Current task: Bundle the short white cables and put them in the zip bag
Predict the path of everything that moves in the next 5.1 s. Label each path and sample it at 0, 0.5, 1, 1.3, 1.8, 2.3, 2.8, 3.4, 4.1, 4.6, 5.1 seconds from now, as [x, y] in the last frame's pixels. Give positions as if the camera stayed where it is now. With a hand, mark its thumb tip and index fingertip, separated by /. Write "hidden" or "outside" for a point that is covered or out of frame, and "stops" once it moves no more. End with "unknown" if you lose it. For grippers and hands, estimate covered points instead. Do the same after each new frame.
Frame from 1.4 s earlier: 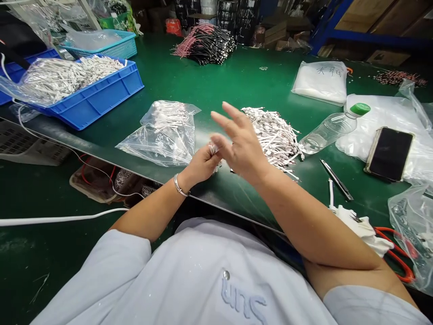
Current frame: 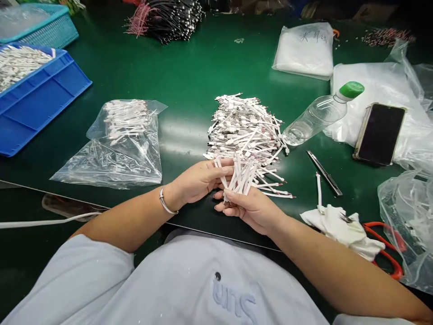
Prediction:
bundle of short white cables: [237, 178] [233, 177] [231, 183] [229, 185] [227, 185] [228, 191] [223, 191] [198, 210] [210, 228] [207, 231] [206, 248]
left hand: [239, 170]/[244, 172] [237, 171]/[233, 174] [242, 178]/[235, 186] [240, 175]/[236, 185] [239, 178]/[241, 180] [243, 175]/[244, 187] [233, 172]/[240, 178] [202, 190]/[209, 186] [212, 208]/[220, 207] [213, 214]/[222, 210] [215, 240]/[216, 235]
right hand: [223, 193]/[218, 188] [221, 194]/[218, 185] [222, 202]/[214, 198] [223, 203]/[215, 200] [224, 199]/[214, 204] [219, 208]/[214, 208] [218, 216]/[214, 210] [225, 205]/[224, 217] [235, 236]/[228, 237] [242, 244]/[236, 244] [255, 259]/[240, 257]

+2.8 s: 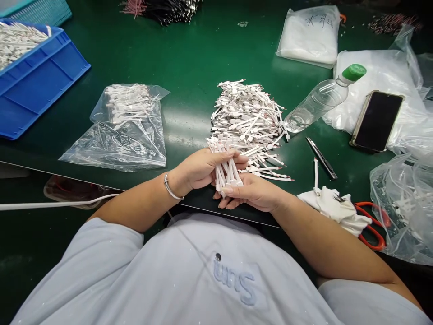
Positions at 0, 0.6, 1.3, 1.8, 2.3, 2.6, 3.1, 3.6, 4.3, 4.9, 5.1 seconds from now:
bundle of short white cables: [227, 170] [204, 188] [214, 205] [211, 207] [212, 218] [214, 209] [212, 209] [213, 208] [216, 203] [218, 206] [219, 205]
short white cable: hidden hidden hidden hidden [233, 221] [232, 209] [231, 209] [241, 198] [287, 196] [285, 199] [285, 199]
left hand: [237, 152]/[243, 158] [207, 170]/[214, 166] [216, 187]/[224, 184] [217, 192]/[225, 188] [220, 211]/[221, 207] [221, 199]/[224, 193] [220, 199]/[226, 192] [226, 201]/[230, 189] [224, 193]/[227, 187] stops
right hand: [222, 191]/[218, 188] [229, 180]/[228, 195] [238, 210]/[231, 213] [244, 217]/[237, 219] [255, 230]/[242, 227] [246, 223]/[237, 220] [241, 218]/[234, 226] [256, 213]/[252, 223] [299, 207]/[297, 220] [231, 228]/[228, 221] [237, 217]/[235, 225]

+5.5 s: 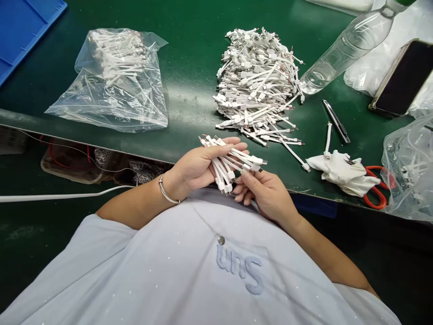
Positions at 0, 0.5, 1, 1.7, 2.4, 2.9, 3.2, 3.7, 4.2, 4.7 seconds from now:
bundle of short white cables: [227, 162] [230, 163] [229, 162] [231, 161] [225, 164] [227, 169] [222, 171] [223, 175] stops
left hand: [232, 149]/[239, 142] [232, 146]/[240, 138] [229, 143]/[238, 135] [233, 142]/[243, 135] [232, 191]/[253, 190] [219, 193]/[236, 187] [207, 180]/[208, 187] [225, 176]/[222, 192] [230, 177]/[228, 189] [234, 175]/[230, 196]
right hand: [240, 173]/[235, 184] [240, 173]/[234, 179] [232, 181]/[234, 197] [213, 194]/[224, 205] [221, 192]/[214, 180] [213, 184]/[207, 179] [214, 183]/[207, 184] [219, 183]/[208, 191] [225, 177]/[208, 193] [218, 190]/[208, 194]

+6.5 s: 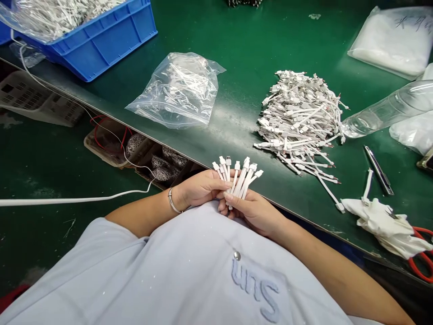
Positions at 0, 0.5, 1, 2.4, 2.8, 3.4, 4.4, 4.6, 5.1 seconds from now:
bundle of short white cables: [236, 181] [227, 175] [229, 176] [162, 113] [176, 105] [193, 95] stops
short white cable: [368, 185] [368, 185] [368, 185] [368, 185] [368, 185] [368, 185] [368, 185] [368, 185] [370, 175]
clear zip bag of white cables: [180, 91] [180, 91] [180, 91] [183, 74] [197, 82] [198, 87] [196, 93] stops
crumpled white cloth: [367, 213] [367, 213] [367, 213] [367, 213] [367, 213] [367, 213] [367, 213] [368, 205] [360, 202]
left hand: [237, 185]/[246, 187] [233, 172]/[239, 181] [227, 159]/[243, 180] [153, 94]/[158, 102] [173, 102]/[179, 102] [184, 120]/[179, 94] [349, 207]/[337, 205] [348, 210]/[338, 207] [347, 179]/[331, 180]
right hand: [224, 194]/[222, 206] [215, 189]/[212, 201] [218, 187]/[212, 194] [173, 120]/[167, 125] unknown

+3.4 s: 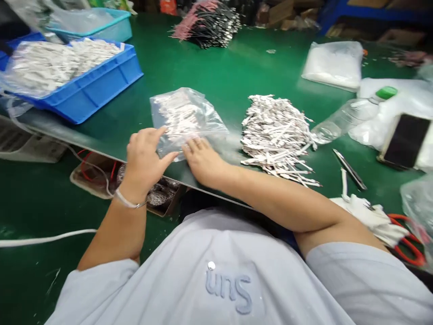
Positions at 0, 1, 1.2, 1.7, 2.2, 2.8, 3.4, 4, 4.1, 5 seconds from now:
clear zip bag of white cables: [186, 119] [172, 122] stops
white wiping cloth: [380, 226] [380, 226] [380, 226] [380, 226] [380, 226] [379, 226] [404, 205] outside outside [415, 184]
crumpled white cloth: [352, 209] [352, 209] [353, 204] [344, 203] [341, 202] [345, 205] [347, 205] [341, 207] stops
left hand: [178, 151]/[171, 130] [336, 210]/[326, 209] [337, 212]/[328, 210] [328, 184]/[316, 186] [337, 177]/[337, 176] [332, 211]/[330, 209] [330, 213]/[320, 211] [402, 208]/[411, 181] outside/[402, 194] [409, 175]/[382, 182]
right hand: [191, 161]/[184, 149] [372, 231]/[358, 226] [364, 222]/[359, 210] [330, 213]/[324, 206] [359, 222]/[353, 213] [402, 220]/[390, 222] [417, 204]/[399, 200] outside outside/[417, 191] outside/[415, 154]

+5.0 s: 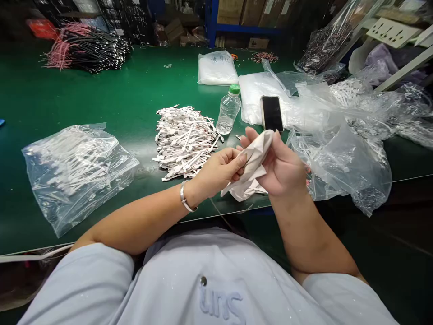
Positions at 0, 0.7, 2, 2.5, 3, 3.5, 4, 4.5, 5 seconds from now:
white wiping cloth: [253, 161] [263, 123] [264, 109] [254, 178] [254, 179] [255, 180] [275, 178] [269, 178] [269, 179]
crumpled white cloth: [246, 189] [246, 189] [246, 189] [242, 187] [245, 189] [245, 188] [253, 183] stops
clear plastic bottle with green cap: [229, 111] [255, 99] [246, 108] [240, 113] stops
left hand: [251, 154]/[242, 165] [226, 177]/[227, 178] [238, 194]/[241, 191] [238, 195]/[240, 191] [239, 195]/[244, 190] [239, 194]/[244, 191] [238, 195]/[242, 191] [239, 194]/[241, 192] [237, 199]/[242, 191]
right hand: [277, 131]/[249, 138] [273, 88]/[267, 98] [251, 95]/[258, 86] [261, 177]/[249, 185] [256, 188]/[248, 191] [254, 189]/[246, 192] [280, 184]/[266, 188] [264, 187]/[260, 194] [273, 186]/[261, 186]

